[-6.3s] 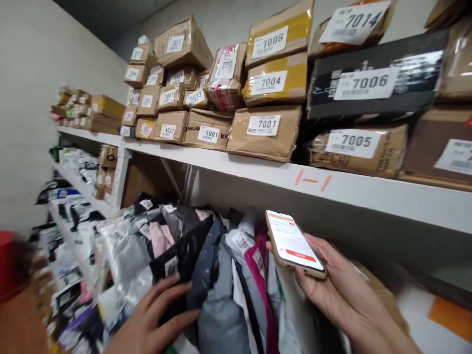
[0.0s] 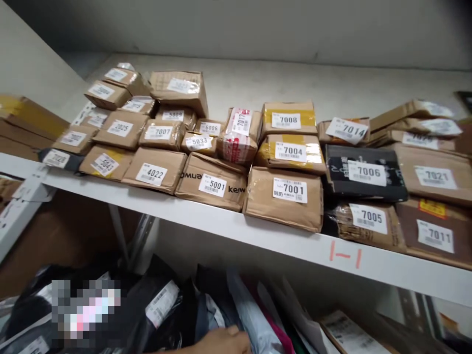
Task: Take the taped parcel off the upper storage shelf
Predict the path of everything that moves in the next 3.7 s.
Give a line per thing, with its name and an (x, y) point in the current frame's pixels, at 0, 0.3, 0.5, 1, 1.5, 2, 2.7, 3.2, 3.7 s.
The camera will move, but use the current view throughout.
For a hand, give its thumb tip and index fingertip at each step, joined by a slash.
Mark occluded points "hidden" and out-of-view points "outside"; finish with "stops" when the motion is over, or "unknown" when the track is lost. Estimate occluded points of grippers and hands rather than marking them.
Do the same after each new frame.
parcel with red-and-white tape: (240, 136) (240, 136) (240, 136) (236, 141) (235, 133) (241, 116) (241, 119) (245, 117) (244, 115)
left hand: outside (192, 210)/(220, 178) (187, 198)/(216, 164) (182, 198)/(220, 161) (184, 199)/(217, 161) (181, 199)/(224, 164) (182, 200)/(223, 159) (185, 192)/(219, 154) (179, 196)/(210, 149)

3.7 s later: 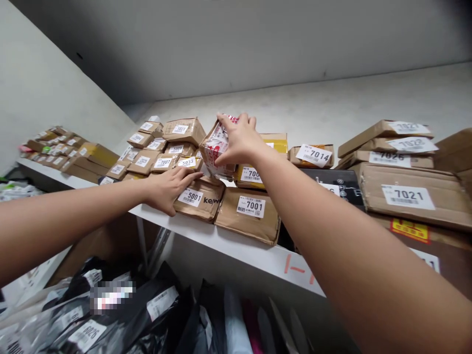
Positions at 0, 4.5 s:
parcel with red-and-white tape: (221, 148) (213, 316)
left hand: (174, 208)/(201, 173) (142, 312)/(167, 283)

